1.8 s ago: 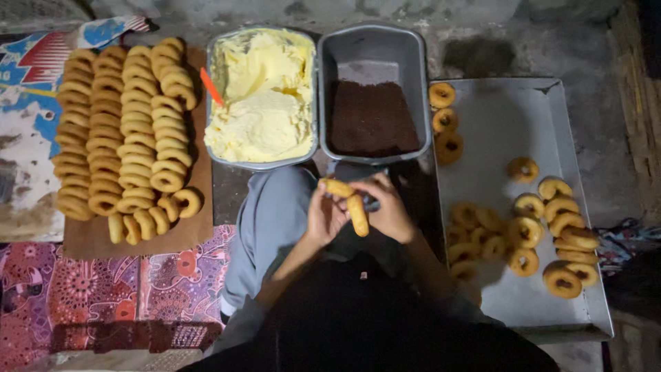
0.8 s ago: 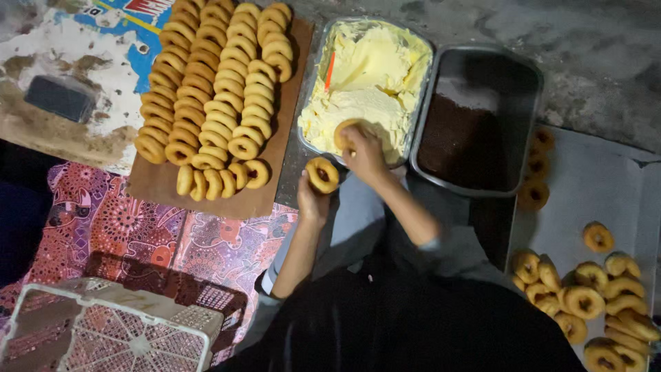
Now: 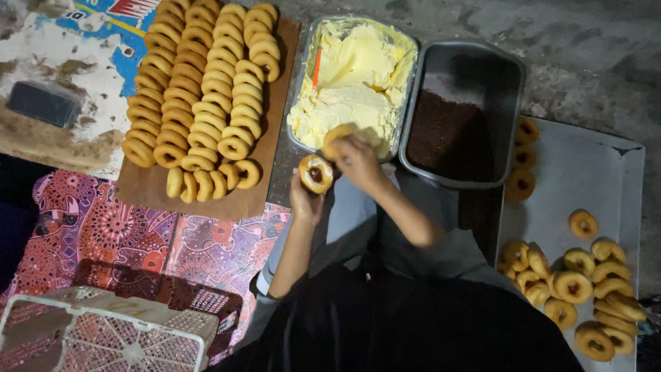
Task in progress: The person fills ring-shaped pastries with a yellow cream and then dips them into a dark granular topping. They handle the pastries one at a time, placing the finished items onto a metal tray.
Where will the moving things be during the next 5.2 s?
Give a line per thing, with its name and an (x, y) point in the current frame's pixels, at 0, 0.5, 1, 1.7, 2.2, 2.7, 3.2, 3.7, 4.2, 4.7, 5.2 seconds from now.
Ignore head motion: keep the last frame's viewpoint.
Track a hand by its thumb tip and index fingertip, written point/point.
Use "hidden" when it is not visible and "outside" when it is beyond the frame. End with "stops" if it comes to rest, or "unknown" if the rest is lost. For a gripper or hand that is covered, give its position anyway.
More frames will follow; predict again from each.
golden ring pastry: (315, 174) (305, 178) (322, 180) (441, 149) (427, 146) (499, 182) hidden hidden hidden hidden hidden
golden ring pastry: (338, 141) (335, 164) (362, 138) (477, 152) (481, 136) (530, 188) (525, 216) (516, 215) stops
golden ring pastry: (584, 223) (584, 223) (584, 223) (584, 223) (584, 223) (584, 223) (584, 223) (592, 230) (557, 216) (463, 213) (352, 193)
golden ring pastry: (608, 251) (608, 251) (608, 251) (608, 251) (608, 251) (608, 251) (608, 251) (608, 251) (490, 216) (397, 189) (337, 185)
left hand: (293, 170)/(311, 160) (287, 176)/(300, 163) (301, 177)/(316, 166) (445, 146)/(442, 135) (417, 147)/(430, 145) (447, 152)/(452, 152) (400, 168)/(408, 169) (406, 166)/(413, 166) (411, 173)/(416, 172) (424, 202)/(429, 193) (329, 180)/(352, 178)
right hand: (340, 155)/(335, 143) (334, 179)/(329, 163) (355, 148)/(349, 141) (479, 156)/(478, 149) (456, 154)/(461, 141) (526, 194)/(519, 183) (518, 220)/(526, 217) (588, 229)/(601, 232) (571, 210)/(582, 214) (463, 210)/(462, 199) (355, 213)/(357, 190)

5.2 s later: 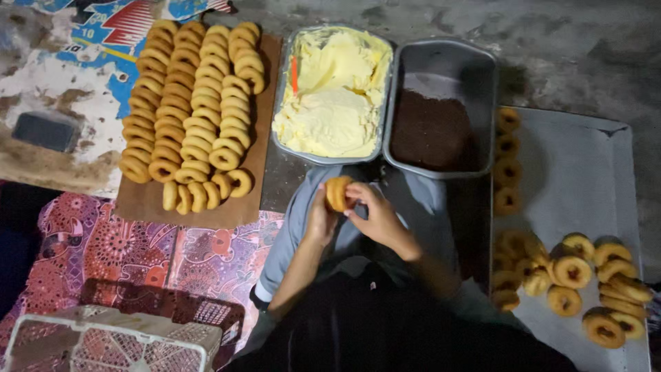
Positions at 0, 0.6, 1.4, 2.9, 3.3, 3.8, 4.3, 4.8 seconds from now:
golden ring pastry: (343, 193) (327, 137) (304, 173) (455, 151) (449, 125) (554, 150) (526, 131) (526, 131)
golden ring pastry: (333, 193) (308, 186) (306, 188) (406, 151) (404, 153) (522, 177) hidden hidden
golden ring pastry: (577, 247) (577, 247) (577, 247) (577, 247) (577, 247) (577, 247) (577, 247) (506, 225)
golden ring pastry: (571, 272) (571, 272) (571, 272) (571, 272) (571, 272) (571, 272) (571, 272) (529, 253)
left hand: (321, 184)/(343, 181) (282, 174)/(303, 169) (287, 175)/(303, 167) (417, 142)/(411, 145) (415, 137)/(429, 136) (415, 150)/(420, 149) (382, 168)/(387, 166) (414, 182)/(421, 180)
right hand: (346, 212)/(347, 189) (325, 153)/(321, 142) (316, 188)/(309, 177) (467, 150)/(461, 141) (453, 146)/(456, 130) (564, 154)/(560, 145) (544, 155)/(546, 159) (558, 243)/(565, 246)

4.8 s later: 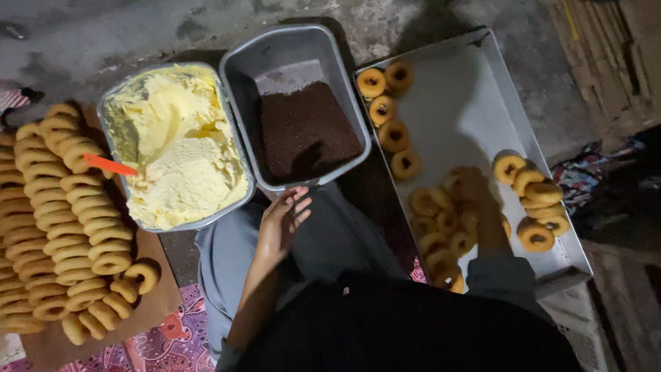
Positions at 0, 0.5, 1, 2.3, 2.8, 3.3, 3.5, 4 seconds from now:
golden ring pastry: (413, 177) (354, 184) (300, 190) (248, 203) (221, 218) (212, 218) (213, 226) (280, 175)
golden ring pastry: (432, 205) (375, 213) (307, 222) (181, 197) (184, 203) (183, 203) (170, 252) (279, 147)
left hand: (288, 199)/(299, 189) (291, 216)/(301, 204) (287, 216)/(300, 203) (207, 232)/(215, 217) (174, 254)/(186, 232) (173, 254)/(183, 231) (168, 251)/(183, 227) (253, 190)/(264, 183)
right hand: (462, 169)/(470, 167) (470, 167)/(478, 162) (316, 213)/(308, 197) (201, 205)/(190, 187) (196, 208)/(182, 203) (193, 212)/(181, 205) (192, 253)/(177, 245) (284, 154)/(277, 144)

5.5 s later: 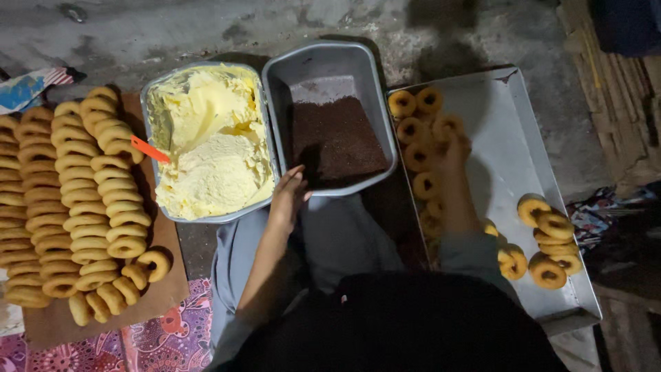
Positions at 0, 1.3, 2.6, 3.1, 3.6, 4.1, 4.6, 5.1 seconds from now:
golden ring pastry: (448, 128) (429, 122) stops
golden ring pastry: (533, 211) (504, 201) (272, 250) (220, 243) (220, 231) (205, 239) (211, 233) (249, 196)
golden ring pastry: hidden (515, 210) (277, 243) (217, 193) (207, 213) (197, 232) (219, 223) (280, 186)
left hand: (298, 176)/(302, 167) (277, 204)/(287, 196) (250, 237)/(270, 220) (193, 245)/(217, 233) (204, 238)/(213, 224) (184, 243)/(197, 226) (193, 243)/(206, 226) (230, 204)/(243, 191)
right hand: (449, 123)/(450, 126) (498, 214)/(522, 199) (274, 241)/(272, 230) (216, 211)/(206, 201) (211, 230)/(198, 223) (198, 245)/(190, 232) (224, 245)/(209, 234) (287, 197)/(281, 187)

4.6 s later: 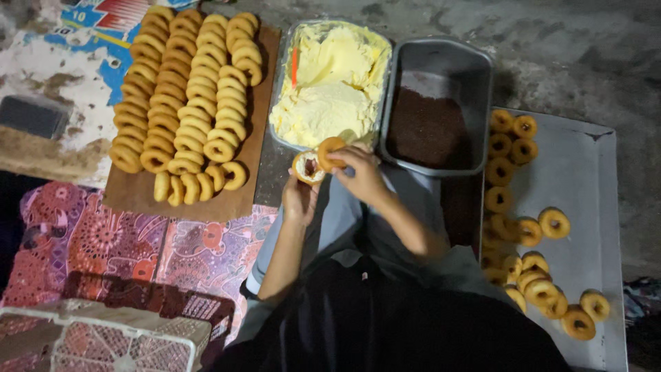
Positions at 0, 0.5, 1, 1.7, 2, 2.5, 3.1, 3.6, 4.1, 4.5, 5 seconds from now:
golden ring pastry: (308, 166) (351, 148) (416, 149) (427, 136) hidden hidden hidden hidden hidden hidden hidden
golden ring pastry: (333, 154) (381, 149) (449, 143) (446, 129) (530, 170) (524, 175) stops
golden ring pastry: (554, 223) (554, 223) (554, 223) (554, 223) (554, 223) (554, 223) (564, 227) (501, 213) (429, 228) (371, 224) (331, 159)
golden ring pastry: (527, 231) (527, 231) (527, 231) (527, 231) (527, 231) (527, 231) (511, 218) (492, 204) (388, 229) (358, 226) (316, 188)
left hand: (293, 167)/(308, 158) (336, 147)/(349, 141) (416, 148)/(416, 143) (419, 133)/(428, 134) (433, 142)/(435, 139) (395, 154)/(400, 156) (393, 156)/(400, 157) (415, 192)/(422, 191) (386, 223)/(386, 210) (349, 209)/(351, 204) (296, 177)/(313, 175)
right hand: (332, 172)/(328, 157) (387, 159)/(386, 148) (470, 141)/(460, 139) (458, 128)/(466, 115) (544, 170)/(541, 162) (534, 194)/(543, 197) (563, 222)/(573, 233) (491, 212)/(491, 205) (429, 221)/(431, 207) (379, 228)/(381, 208) (332, 171)/(335, 155)

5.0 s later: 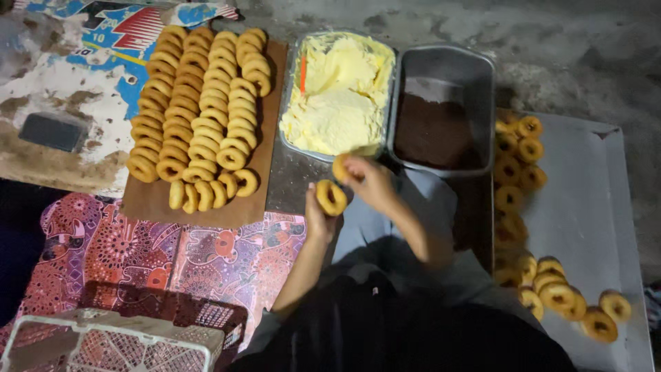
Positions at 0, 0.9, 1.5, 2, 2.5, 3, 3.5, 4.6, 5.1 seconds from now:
golden ring pastry: (345, 167) (339, 126) (345, 122) (352, 146) (445, 125) (478, 133) (479, 108) (578, 123) (593, 121)
golden ring pastry: (330, 196) (324, 164) (319, 166) (324, 172) (387, 166) (432, 135) (433, 145) hidden hidden
left hand: (311, 186)/(327, 184) (300, 159)/(320, 152) (311, 177)/(317, 160) (308, 173)/(322, 164) (372, 168)/(383, 164) (424, 140)/(420, 141) (423, 141)/(433, 139) (465, 187)/(465, 186) (461, 193)/(464, 190)
right hand: (346, 179)/(349, 164) (340, 146)/(336, 136) (346, 137)/(340, 128) (350, 164)/(346, 150) (436, 141)/(435, 130) (480, 149)/(478, 136) (463, 136)/(475, 118) (567, 136)/(573, 145) (642, 277)/outside

